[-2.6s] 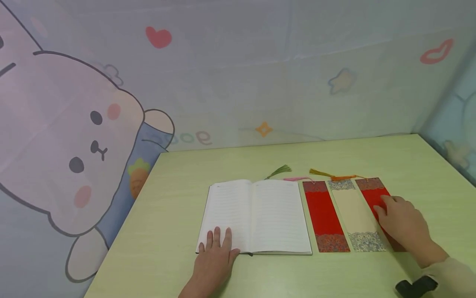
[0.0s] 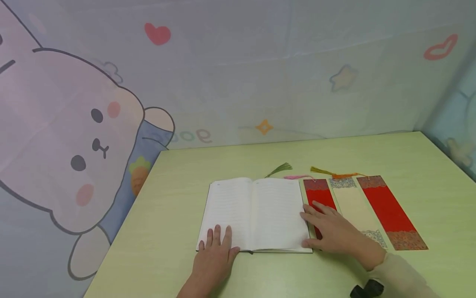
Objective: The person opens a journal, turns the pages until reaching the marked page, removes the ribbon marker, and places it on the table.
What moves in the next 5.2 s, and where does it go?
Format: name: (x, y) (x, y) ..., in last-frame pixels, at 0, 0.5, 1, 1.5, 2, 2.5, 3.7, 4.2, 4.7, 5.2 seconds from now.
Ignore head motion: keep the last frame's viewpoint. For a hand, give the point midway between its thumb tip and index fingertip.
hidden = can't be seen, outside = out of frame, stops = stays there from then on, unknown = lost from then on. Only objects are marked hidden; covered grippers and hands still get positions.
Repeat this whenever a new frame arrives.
right hand: (296, 224) (291, 219) (287, 216) (289, 213) (291, 216) (293, 220) unknown

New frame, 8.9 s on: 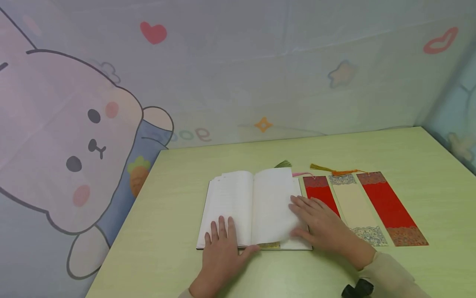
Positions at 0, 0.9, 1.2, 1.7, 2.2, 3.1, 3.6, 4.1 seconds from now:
right hand: (285, 215) (283, 205) (278, 210) (273, 210) (271, 207) (268, 211) (269, 204) (274, 201)

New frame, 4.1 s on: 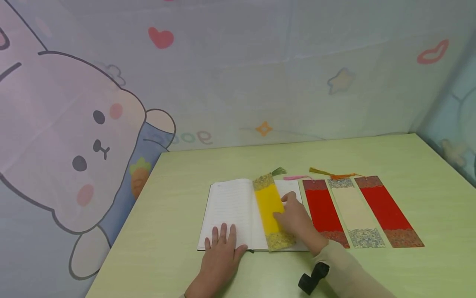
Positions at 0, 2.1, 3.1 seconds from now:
yellow bookmark with green tassel: (271, 210) (321, 198) (365, 183)
right hand: (274, 203) (319, 191) (357, 177)

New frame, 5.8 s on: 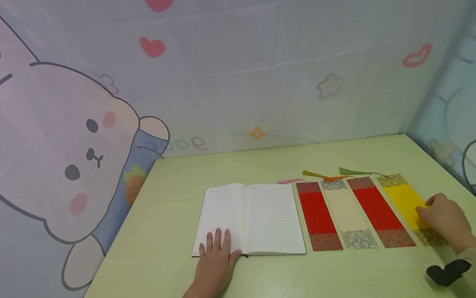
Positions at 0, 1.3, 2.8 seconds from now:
left hand: (233, 235) (217, 236) unknown
right hand: (413, 205) (395, 199) unknown

